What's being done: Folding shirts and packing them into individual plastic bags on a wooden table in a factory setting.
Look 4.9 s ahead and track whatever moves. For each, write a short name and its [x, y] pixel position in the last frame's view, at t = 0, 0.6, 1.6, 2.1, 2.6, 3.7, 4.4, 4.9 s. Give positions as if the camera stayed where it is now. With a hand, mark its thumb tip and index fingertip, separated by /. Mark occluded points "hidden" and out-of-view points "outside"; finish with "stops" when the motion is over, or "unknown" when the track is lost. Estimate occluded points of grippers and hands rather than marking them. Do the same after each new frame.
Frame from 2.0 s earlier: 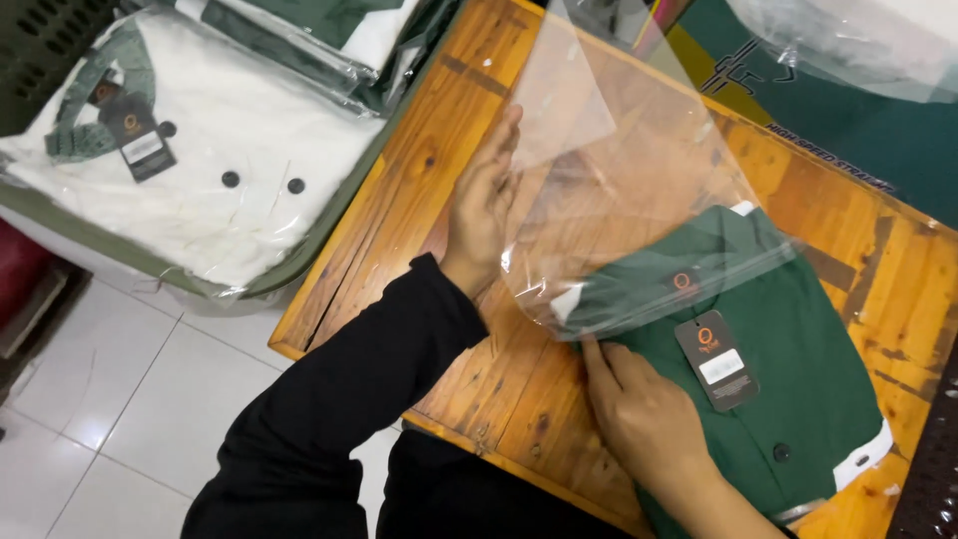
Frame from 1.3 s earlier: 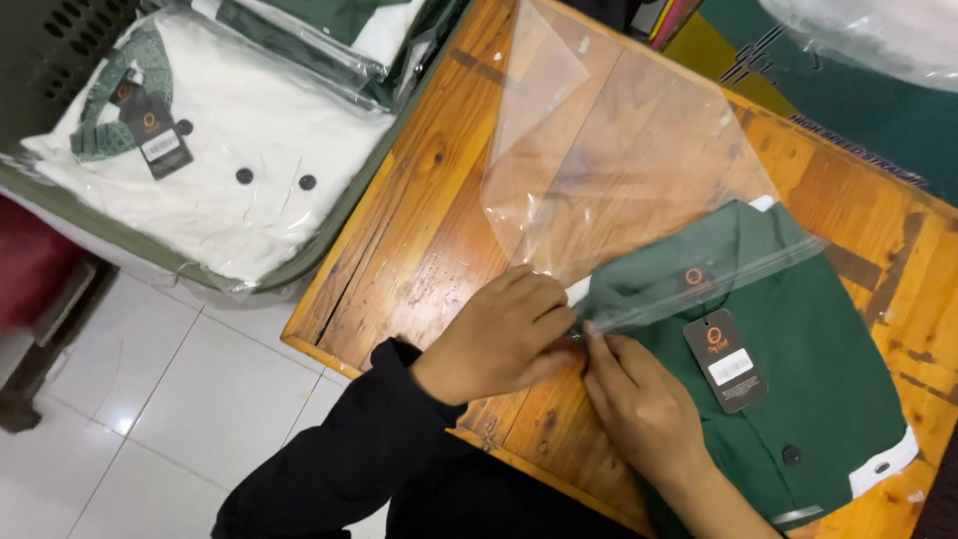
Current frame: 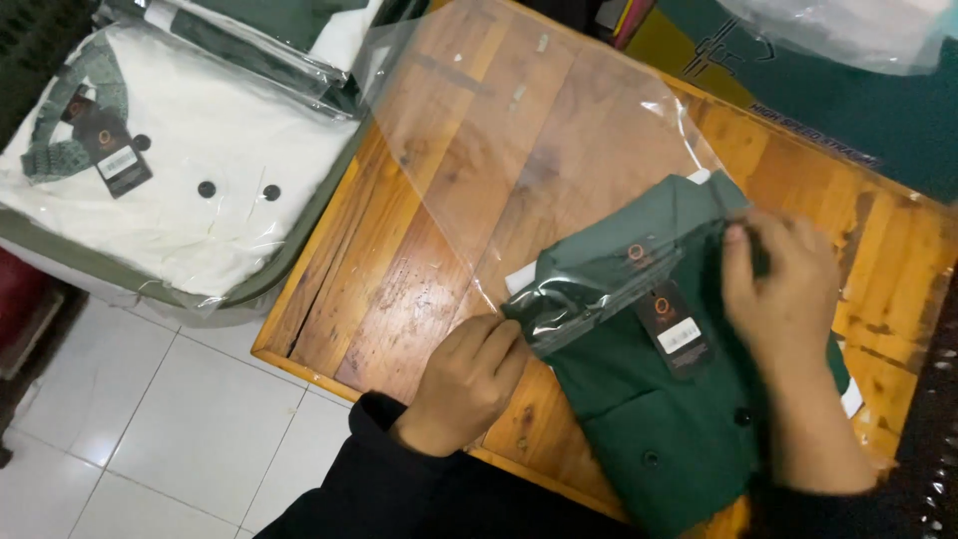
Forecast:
folded green and white shirt: [674, 344] [678, 347] [669, 342] [616, 401] [621, 399] [623, 408] [676, 298] [667, 303]
clear plastic bag: [546, 172] [601, 188] [653, 182] [669, 241] [656, 269] [642, 353] [689, 251] [681, 264]
left hand: [511, 331]/[520, 347] [553, 359]/[549, 360] [543, 259]/[525, 270] [523, 258]/[509, 242] [499, 379]/[503, 363] [478, 431]/[457, 459] [505, 339]/[504, 351] [531, 393]/[565, 343]
right hand: [737, 232]/[736, 223] [770, 248]/[764, 245] [779, 277]/[763, 259] [773, 357]/[770, 336] [754, 393]/[749, 365] [743, 515]/[729, 502] [799, 391]/[813, 382] [753, 463]/[747, 420]

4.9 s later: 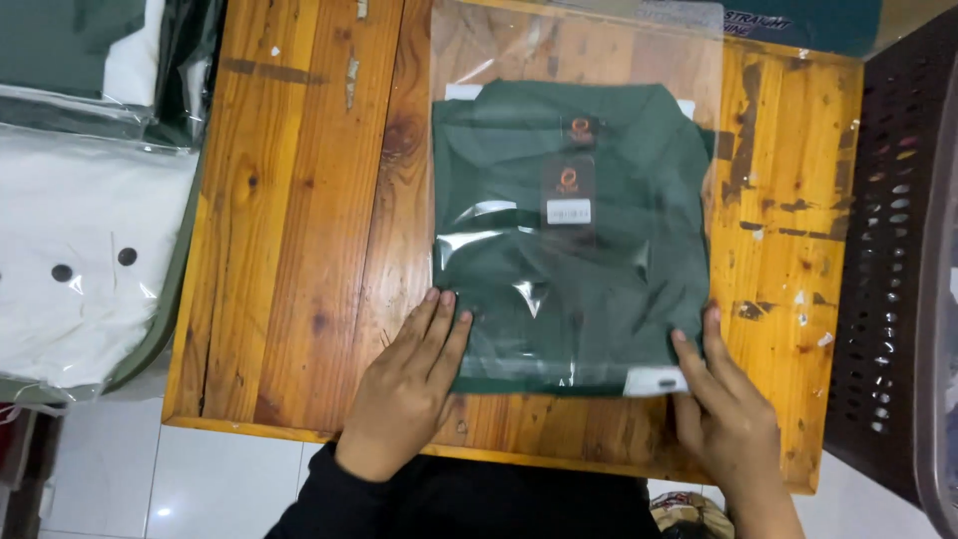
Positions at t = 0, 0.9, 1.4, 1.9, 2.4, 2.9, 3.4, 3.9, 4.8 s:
folded green and white shirt: [569, 243] [567, 100] [577, 78] [546, 221] [543, 225] [551, 235] [559, 277] [569, 275] [538, 249]
clear plastic bag: [572, 198] [567, 116] [577, 91] [560, 244] [558, 250] [567, 257] [563, 288] [574, 291] [565, 262]
left hand: [459, 371]/[466, 316] [426, 241]/[428, 229] [424, 219]/[438, 153] [568, 491]/[545, 422] [627, 453]/[622, 457] [699, 484]/[663, 478] [574, 65]/[579, 75] [591, 51]/[600, 9] [436, 318]/[406, 253]
right hand: [696, 375]/[676, 336] [700, 266]/[700, 264] [695, 235]/[705, 222] [743, 340]/[779, 350] [640, 407]/[649, 343] [547, 330]/[548, 237] [554, 341]/[563, 251] [559, 358]/[585, 260] [711, 364]/[712, 305]

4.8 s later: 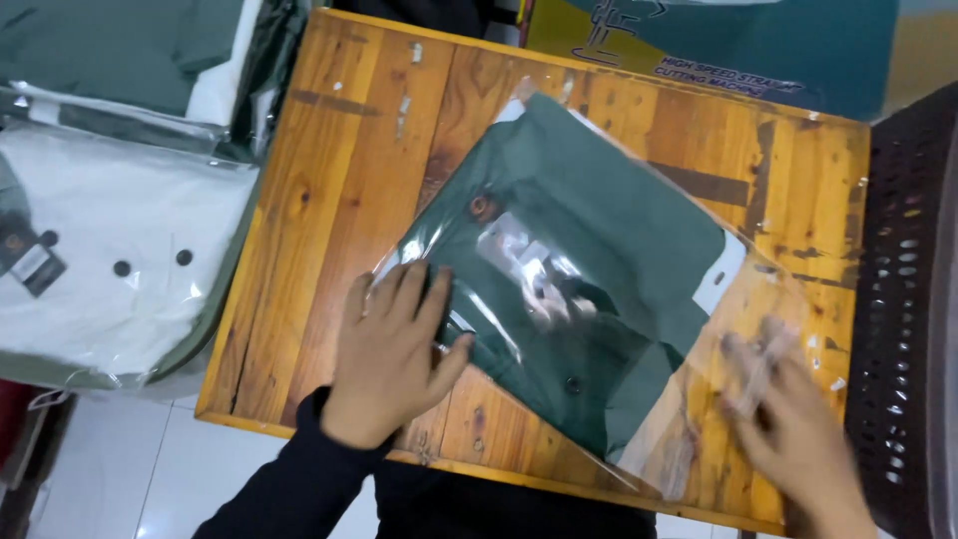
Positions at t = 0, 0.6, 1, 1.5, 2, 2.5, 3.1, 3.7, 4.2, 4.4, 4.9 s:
folded green and white shirt: [569, 277] [570, 277] [572, 280] [611, 219] [574, 269] [561, 217] [577, 162] stops
clear plastic bag: [591, 292] [588, 287] [590, 294] [623, 231] [589, 287] [560, 241] [583, 183] stops
thin adhesive backing strip: hidden hidden hidden hidden hidden [605, 413] [647, 335] [634, 334] stops
left hand: [470, 335]/[446, 272] [565, 322]/[596, 229] [483, 161]/[465, 161] [476, 132]/[486, 88] [358, 117]/[381, 35] [514, 252]/[524, 158] [536, 340]/[583, 248] [526, 364]/[574, 259] stops
right hand: [728, 401]/[729, 344] [612, 309]/[642, 246] [734, 237]/[748, 193] [817, 203]/[813, 175] [557, 504]/[522, 492] [627, 285]/[637, 218] [509, 421]/[503, 379] [513, 412]/[501, 375] [526, 400]/[509, 381] [516, 392]/[512, 378] [527, 393]/[521, 387]

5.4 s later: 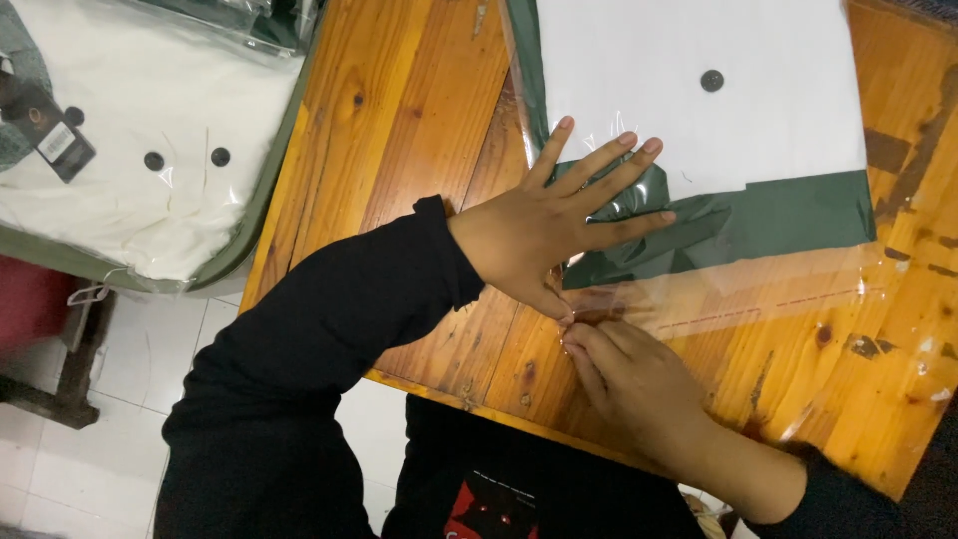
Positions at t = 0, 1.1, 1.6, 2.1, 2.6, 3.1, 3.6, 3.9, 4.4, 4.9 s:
folded green and white shirt: [698, 99] [696, 98] [685, 92] [718, 83] [705, 93] [706, 96] [705, 96] [704, 97] [695, 133] [690, 138]
clear plastic bag: [698, 123] [696, 122] [685, 120] [713, 115] [703, 127] [704, 127] [702, 128] [704, 127] [689, 152] [689, 144]
thin adhesive backing strip: [718, 314] [719, 314] [883, 377] hidden hidden hidden hidden hidden hidden hidden
left hand: [587, 328]/[672, 215] [581, 325]/[673, 214] [570, 334]/[671, 239] [581, 314]/[596, 311] [569, 324]/[589, 317] [563, 310]/[582, 312] [562, 308]/[572, 309] [563, 309]/[573, 309] [525, 316]/[535, 311] [523, 311]/[528, 308]
right hand: [571, 351]/[571, 343] [580, 353]/[581, 353] outside unknown

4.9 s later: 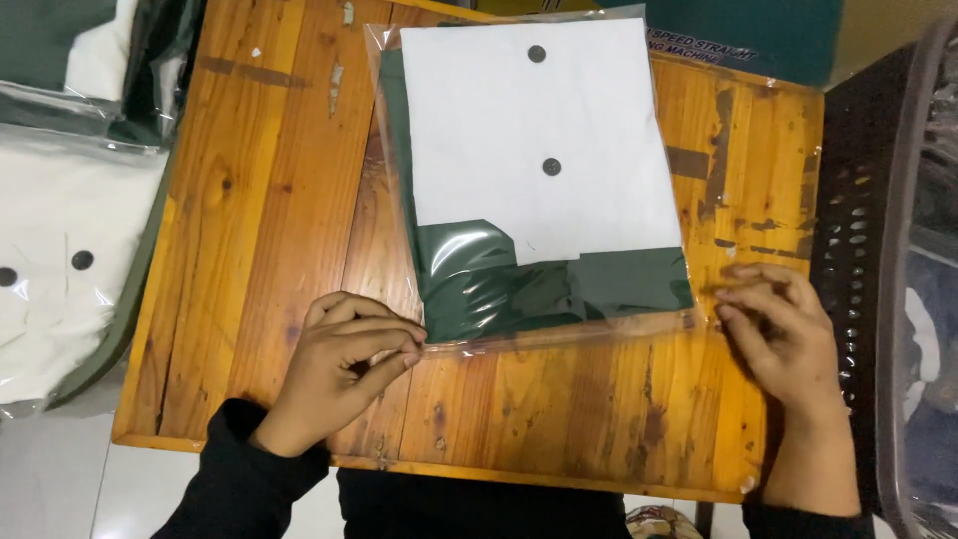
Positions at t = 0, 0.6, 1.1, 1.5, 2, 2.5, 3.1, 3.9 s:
left hand: [419, 357]/[424, 354] [421, 347]/[422, 345] [422, 346]/[423, 350] [437, 363]/[433, 355] [424, 337]/[425, 337] [425, 332]/[421, 340] [419, 326]/[418, 336] [518, 304]/[473, 205]
right hand: [728, 306]/[721, 291] [706, 305]/[694, 300] [704, 320]/[702, 319] [708, 301]/[700, 305] [701, 279]/[697, 278] [698, 277]/[693, 276] [701, 278]/[704, 263] [616, 242]/[623, 180]

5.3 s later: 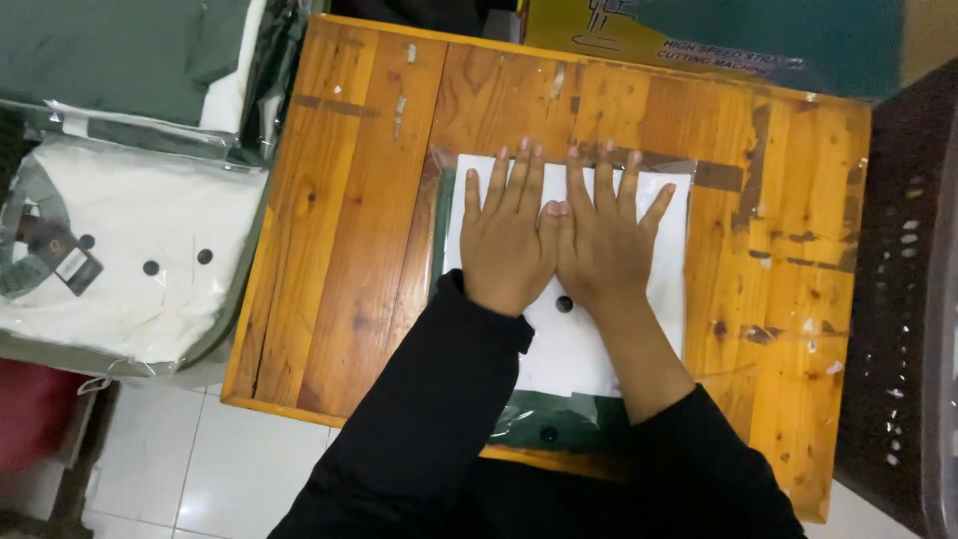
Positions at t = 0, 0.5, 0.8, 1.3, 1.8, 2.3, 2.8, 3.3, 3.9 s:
folded green and white shirt: [561, 304] [565, 300] [565, 301] [561, 297] [564, 301] [556, 299] [509, 287] [566, 247] [561, 275]
clear plastic bag: [561, 301] [565, 298] [565, 298] [560, 295] [564, 298] [556, 296] [509, 287] [566, 244] [560, 272]
left hand: [554, 200]/[537, 148] [559, 203]/[533, 147] [558, 203]/[535, 151] [407, 172]/[420, 139] [427, 187]/[429, 183] [451, 238]/[441, 237] [384, 247]/[300, 161] [485, 245]/[475, 188] [432, 271]/[410, 221]
right hand: [567, 201]/[572, 146] [574, 199]/[597, 148] [571, 199]/[590, 152] [682, 187]/[668, 154] [721, 224]/[718, 201] [516, 458]/[530, 408] [694, 392]/[671, 348] [642, 292]/[689, 232] [636, 356]/[665, 299]

